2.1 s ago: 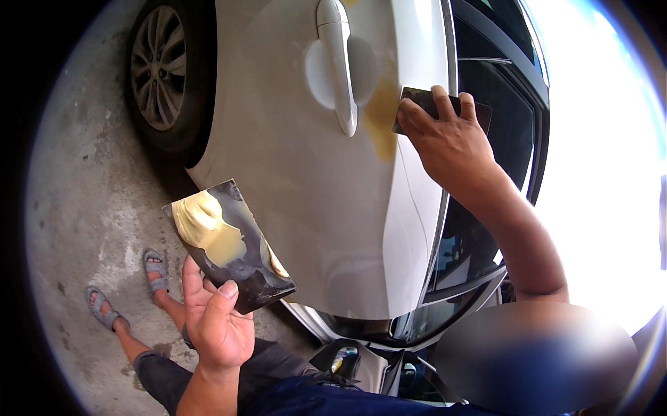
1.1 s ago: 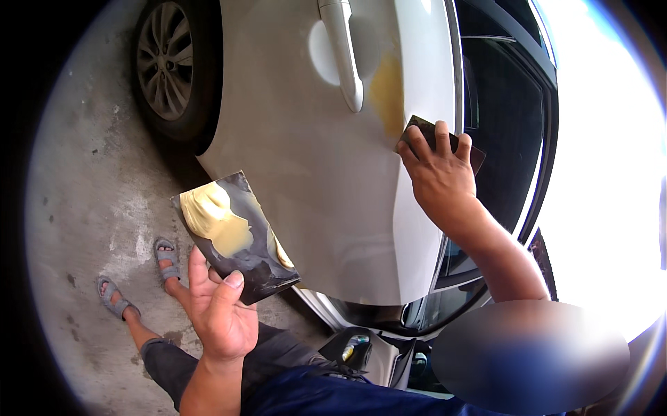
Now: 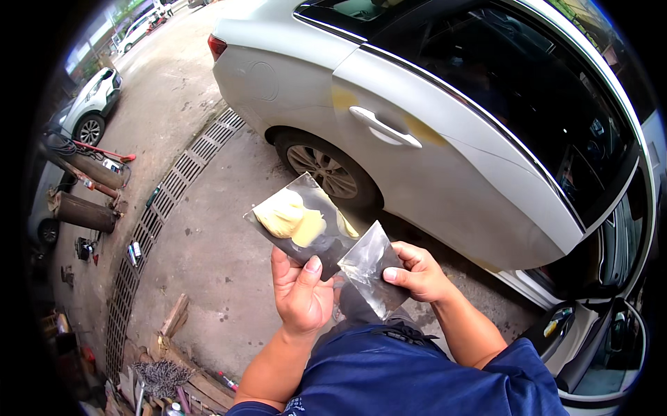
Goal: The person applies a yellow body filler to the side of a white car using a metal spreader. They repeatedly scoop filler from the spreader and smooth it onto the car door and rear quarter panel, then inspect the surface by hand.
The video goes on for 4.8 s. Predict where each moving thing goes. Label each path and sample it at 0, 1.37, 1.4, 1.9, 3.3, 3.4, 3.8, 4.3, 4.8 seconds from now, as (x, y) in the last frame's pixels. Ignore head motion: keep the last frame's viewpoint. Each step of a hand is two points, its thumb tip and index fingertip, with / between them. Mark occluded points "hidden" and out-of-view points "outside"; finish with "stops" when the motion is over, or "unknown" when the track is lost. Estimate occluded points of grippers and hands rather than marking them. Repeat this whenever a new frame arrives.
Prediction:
metal plate with yellow filler: (304, 225) (191, 125) (191, 124) (210, 67) (321, 41) stops
metal spreader blade: (373, 270) (233, 99) (226, 97) (246, 107) (335, 114) (338, 114) (348, 110) (338, 105) (348, 108)
left hand: (317, 266)/(290, 221) (181, 133)/(191, 118) (181, 131)/(191, 116) (196, 87)/(198, 69) (309, 36)/(328, 34) stops
right hand: (386, 271)/(374, 256) (224, 129)/(222, 105) (217, 128)/(216, 103) (237, 124)/(245, 111) (324, 110)/(336, 122) (328, 109)/(341, 121) (340, 103)/(348, 119) (335, 96)/(345, 113) (345, 99)/(348, 114)

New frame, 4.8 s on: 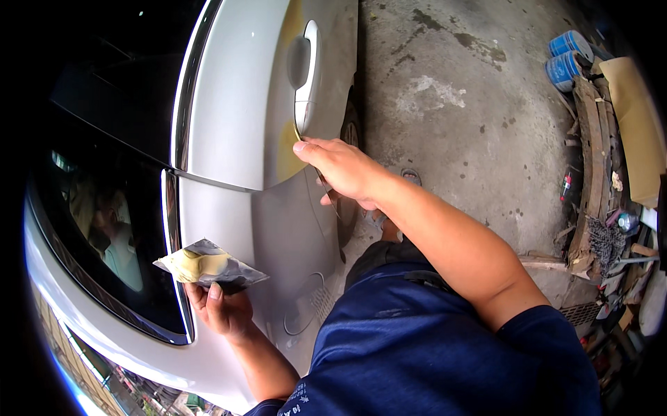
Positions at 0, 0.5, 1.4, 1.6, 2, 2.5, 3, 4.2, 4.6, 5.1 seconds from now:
metal plate with yellow filler: (211, 266) (211, 269) (209, 268) (208, 267) (209, 264) (226, 261) (229, 270) hidden (230, 273) (238, 260)
metal spreader blade: (302, 144) (299, 154) (306, 192) (314, 172) (316, 191) (321, 196) (316, 177) (321, 166) (301, 192) (323, 255)
left hand: (215, 293)/(188, 259) (216, 295)/(191, 260) (214, 294)/(188, 261) (214, 294)/(187, 259) (214, 292)/(190, 257) (233, 292)/(201, 255) (235, 298)/(206, 267) unknown
right hand: (297, 149)/(303, 147) (290, 168)/(301, 146) (306, 212)/(306, 175) (316, 187)/(317, 156) (320, 214)/(315, 178) (327, 217)/(323, 180) (297, 143)/(309, 139) (318, 175)/(320, 151) (302, 212)/(301, 180) (337, 283)/(312, 258)

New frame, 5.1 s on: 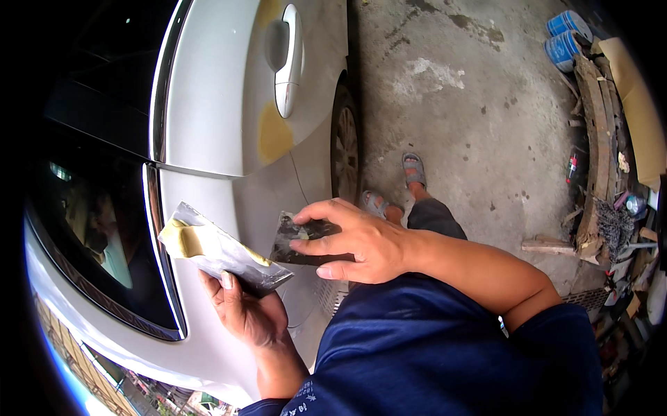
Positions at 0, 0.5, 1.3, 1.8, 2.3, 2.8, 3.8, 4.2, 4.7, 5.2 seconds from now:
metal plate with yellow filler: (222, 251) (214, 261) (219, 270) (222, 267) (221, 268) (221, 272) (222, 269) (225, 268) (225, 262) (310, 245)
metal spreader blade: (307, 241) (329, 164) (296, 136) (274, 137) (289, 180) (302, 148) (305, 133) (272, 194) (318, 239) (437, 247)
left hand: (227, 280)/(202, 248) (221, 292)/(192, 259) (226, 298)/(200, 267) (229, 295)/(204, 263) (225, 295)/(200, 263) (225, 299)/(202, 270) (226, 298)/(202, 268) (231, 294)/(207, 263) (230, 291)/(206, 256) (302, 276)/(288, 229)
right hand: (324, 271)/(296, 244) (321, 165)/(323, 141) (264, 101)/(276, 127) (273, 151)/(283, 128) (291, 198)/(290, 163) (286, 138)/(296, 122) (307, 152)/(311, 134) (280, 214)/(274, 181) (339, 265)/(320, 239) (455, 252)/(424, 238)

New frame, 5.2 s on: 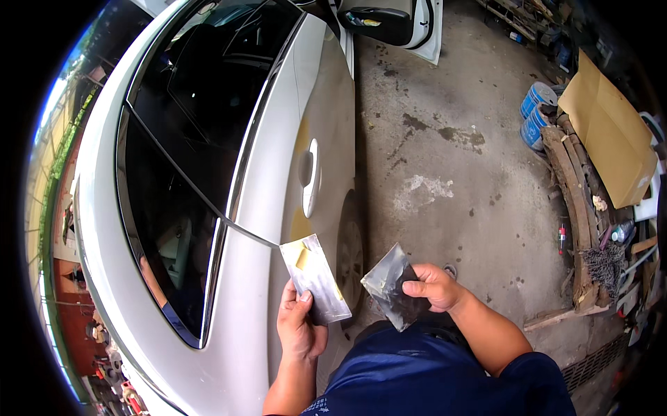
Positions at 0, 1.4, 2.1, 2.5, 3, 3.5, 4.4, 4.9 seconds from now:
metal plate with yellow filler: (316, 279) (520, 92) (509, 60) (503, 34) (480, 20) (475, 1) (481, 6) (479, 6)
metal spreader blade: (394, 287) (534, 110) (521, 36) (531, 18) (493, 9) (500, 22) (489, 14) (488, 15)
white front car door: (391, 25) (391, 25) (391, 25) (391, 25) (391, 25) (391, 25) (391, 25) (371, 20)
left hand: (309, 293)/(305, 270) (513, 109)/(524, 86) (506, 52)/(506, 49) (499, 32)/(497, 30) (475, 18)/(477, 17) (470, 0)/outside outside outside
right hand: (404, 287)/(386, 283) (541, 111)/(537, 95) (541, 57)/(538, 42) (541, 29)/(541, 20) (503, 17)/(496, 9) (503, 24)/(500, 18) (488, 10)/(488, 12) (486, 11)/(486, 12)

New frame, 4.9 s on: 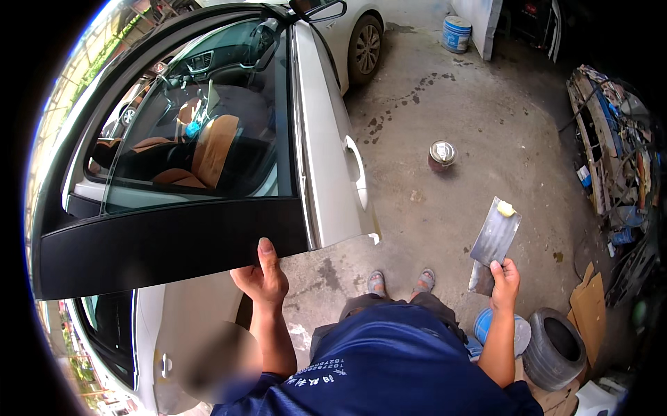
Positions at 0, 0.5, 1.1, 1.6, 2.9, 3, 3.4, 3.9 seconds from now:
metal plate with yellow filler: (496, 232) (503, 209) (470, 196) (455, 192) (398, 220) (395, 225) (334, 292) (273, 331)
metal spreader blade: (483, 278) (496, 251) (465, 234) (451, 234) (431, 252) (429, 254) (372, 294) (350, 333)
white front car door: (297, 146) (257, 159) (231, 151) (238, 128) stops
left hand: (263, 238)/(269, 253) (179, 247)/(193, 261) (140, 232)/(145, 239) (158, 235)/(158, 235) (349, 287)/(348, 283) (353, 282)/(351, 277) (330, 306)/(331, 294) (271, 332)/(271, 310)
right hand: (494, 263)/(494, 261) (507, 235)/(505, 236) (474, 218)/(471, 217) (457, 217)/(456, 217) (425, 237)/(426, 234) (422, 241)/(424, 237) (367, 301)/(368, 284) (352, 328)/(337, 322)

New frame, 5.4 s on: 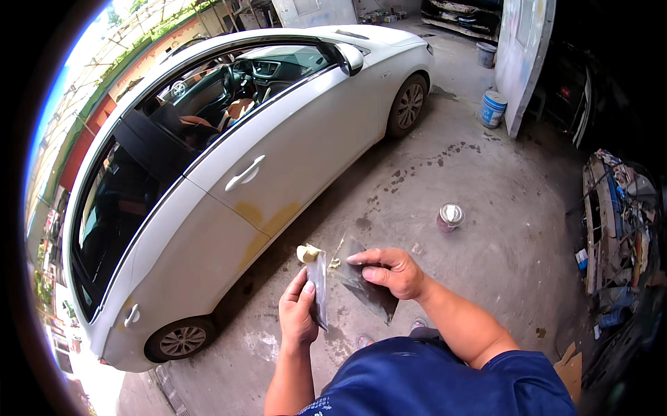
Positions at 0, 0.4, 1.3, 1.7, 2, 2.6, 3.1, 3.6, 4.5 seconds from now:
metal plate with yellow filler: (316, 286) (352, 232) (395, 121) (397, 86) (397, 89) (401, 75) (381, 98) (375, 105) (376, 98)
metal spreader blade: (365, 279) (396, 217) (430, 136) (425, 111) (433, 114) (426, 75) (388, 77) (368, 72) (372, 74)
left hand: (309, 285)/(309, 269) (349, 236)/(347, 228) (392, 120)/(391, 119) (395, 86)/(395, 86) (396, 88)/(396, 88) (401, 74)/(398, 75) (381, 97)/(379, 99) (375, 104)/(372, 106) (375, 96)/(373, 99)
right hand: (369, 272)/(353, 258) (401, 227)/(407, 197) (429, 130)/(427, 133) (425, 104)/(429, 110) (435, 109)/(436, 112) (426, 75)/(423, 75) (390, 78)/(388, 76) (372, 78)/(369, 67) (375, 78)/(374, 70)

